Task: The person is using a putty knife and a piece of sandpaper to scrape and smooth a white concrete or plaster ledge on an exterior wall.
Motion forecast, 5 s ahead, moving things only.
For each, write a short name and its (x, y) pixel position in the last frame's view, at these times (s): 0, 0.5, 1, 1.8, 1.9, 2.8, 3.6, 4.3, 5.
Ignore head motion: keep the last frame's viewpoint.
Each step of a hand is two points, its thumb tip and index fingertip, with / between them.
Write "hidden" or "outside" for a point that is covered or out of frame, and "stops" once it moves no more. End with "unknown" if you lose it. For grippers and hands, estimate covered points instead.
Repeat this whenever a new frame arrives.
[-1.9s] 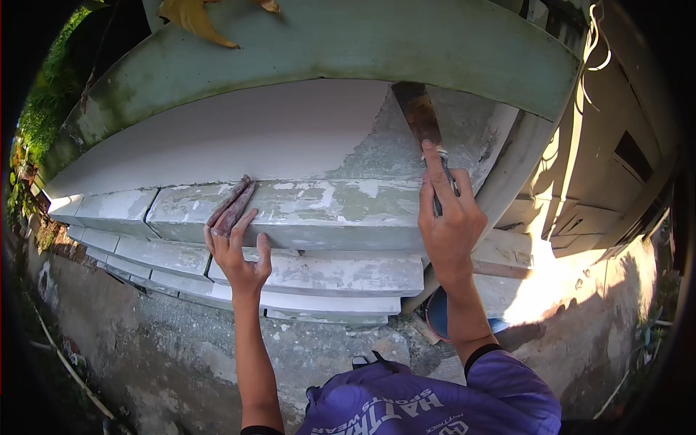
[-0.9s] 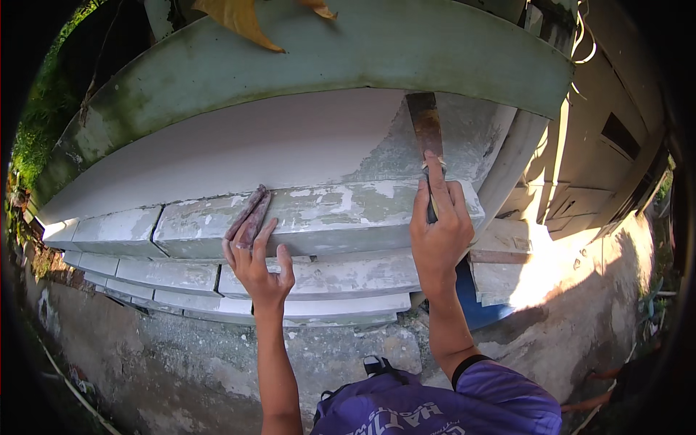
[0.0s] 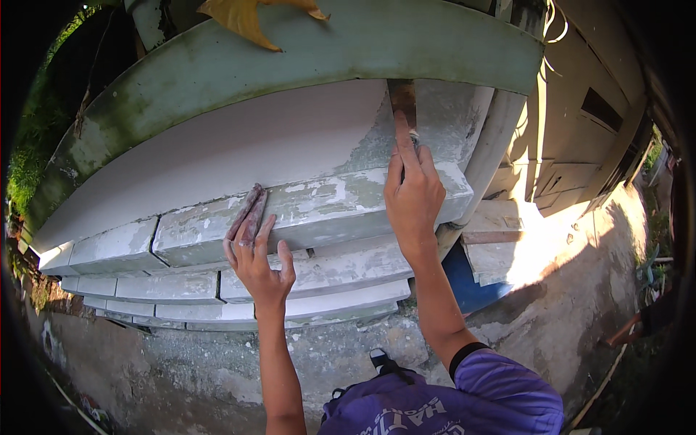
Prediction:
rusty putty knife with black and yellow handle: (408, 128) (408, 136) (414, 129) (413, 124) (413, 119) (413, 125) (416, 111) (418, 110) (411, 116)
right hand: (397, 154)/(401, 116) (401, 166)/(398, 127) (404, 152)/(404, 119) (400, 150)/(399, 118) (400, 145)/(401, 111) (397, 146)/(397, 115) (402, 135)/(405, 106) (405, 131)/(407, 100) (396, 139)/(400, 109)

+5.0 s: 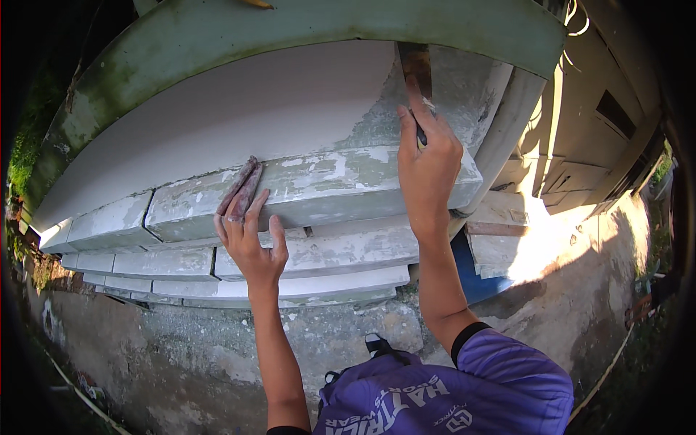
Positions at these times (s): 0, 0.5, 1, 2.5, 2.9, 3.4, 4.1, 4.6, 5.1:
rusty putty knife with black and yellow handle: (420, 92) (419, 99) (419, 92) (416, 107) (419, 106) (418, 105) (418, 110) (418, 86) (418, 100)
right hand: (403, 115)/(408, 84) (403, 119)/(407, 88) (403, 113)/(406, 84) (404, 135)/(405, 102) (405, 133)/(407, 100) (405, 132)/(407, 100) (407, 133)/(406, 101) (404, 109)/(406, 82) (400, 117)/(405, 86)

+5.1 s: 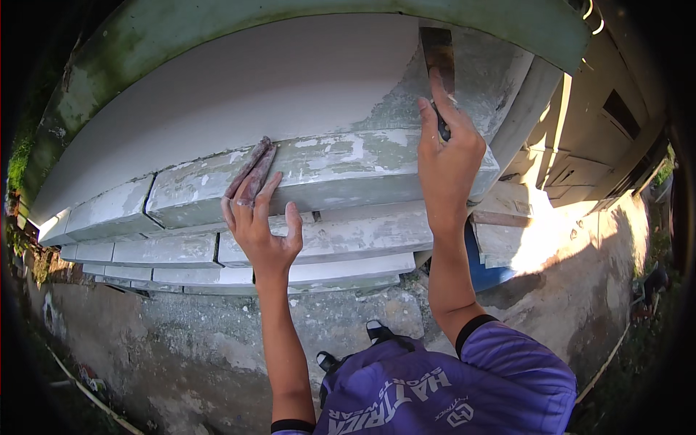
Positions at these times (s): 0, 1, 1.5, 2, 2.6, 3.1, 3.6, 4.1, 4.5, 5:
rusty putty knife with black and yellow handle: (443, 85) (463, 84) (460, 62) (453, 78) (444, 80) (453, 66) (446, 81) (443, 69) (441, 72) (449, 76)
right hand: (423, 101)/(430, 69) (444, 94)/(456, 72) (444, 87)/(453, 60) (437, 95)/(446, 71) (429, 102)/(436, 72) (436, 92)/(444, 60) (428, 100)/(438, 72) (427, 97)/(435, 60) (423, 98)/(433, 68) (429, 102)/(438, 76)

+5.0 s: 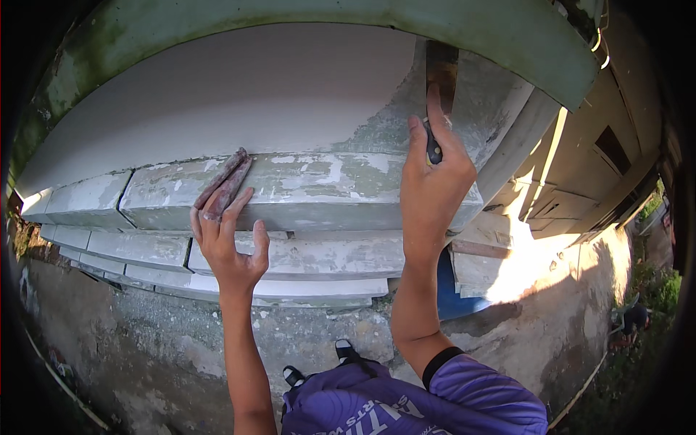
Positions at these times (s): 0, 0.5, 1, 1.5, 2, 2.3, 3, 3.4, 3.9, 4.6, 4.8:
rusty putty knife with black and yellow handle: (439, 100) (435, 96) (433, 97) (434, 92) (429, 110) (425, 124) (428, 128) (427, 125) (427, 125) (434, 103) (432, 98)
right hand: (414, 126)/(428, 98) (410, 118)/(426, 94) (408, 117)/(424, 83) (414, 118)/(427, 81) (408, 131)/(421, 97) (407, 151)/(415, 116) (409, 152)/(418, 119) (407, 152)/(418, 120) (408, 151)/(419, 117) (414, 125)/(420, 90) (412, 122)/(422, 89)

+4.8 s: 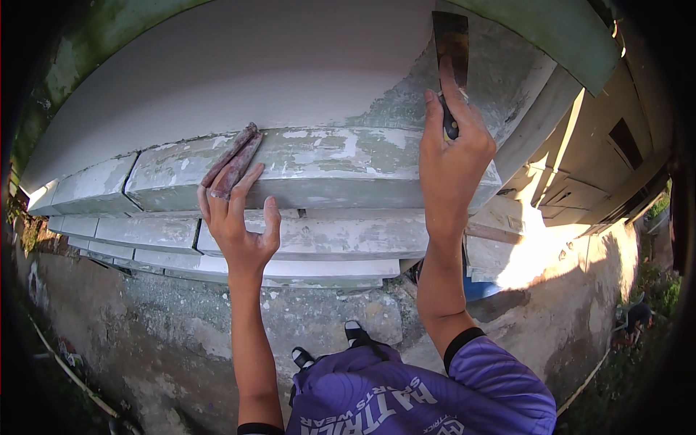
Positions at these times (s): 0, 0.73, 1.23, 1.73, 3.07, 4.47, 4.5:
rusty putty knife with black and yellow handle: (452, 76) (449, 93) (448, 98) (449, 95) (444, 109) (504, 70) (503, 71)
right hand: (432, 100)/(443, 67) (429, 118)/(439, 86) (428, 124)/(438, 91) (430, 120)/(439, 87) (428, 135)/(442, 94) (535, 102)/(547, 90) (530, 102)/(542, 89)

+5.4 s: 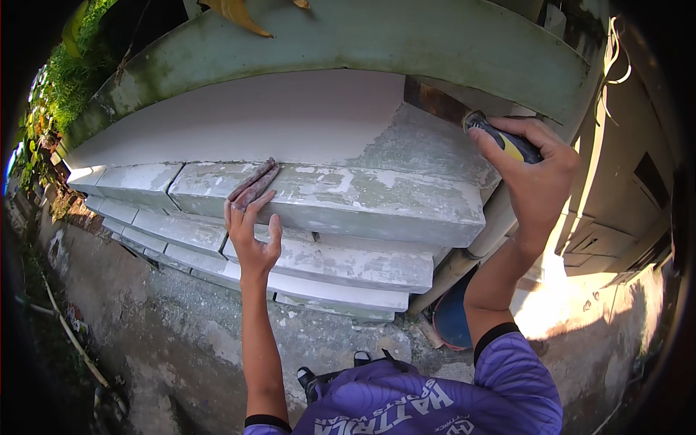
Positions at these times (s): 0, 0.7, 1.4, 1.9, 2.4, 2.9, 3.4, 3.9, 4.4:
rusty putty knife with black and yellow handle: (468, 120) (462, 135) (468, 111) (480, 128) (462, 130) (455, 133) (472, 148) (468, 252) (459, 268)
right hand: (494, 137)/(509, 127) (481, 155)/(497, 144) (482, 128)/(502, 118) (483, 147)/(502, 141) (468, 154)/(489, 148) (461, 157)/(482, 156) (460, 165)/(483, 164) (454, 281)/(470, 275) (449, 301)/(464, 295)

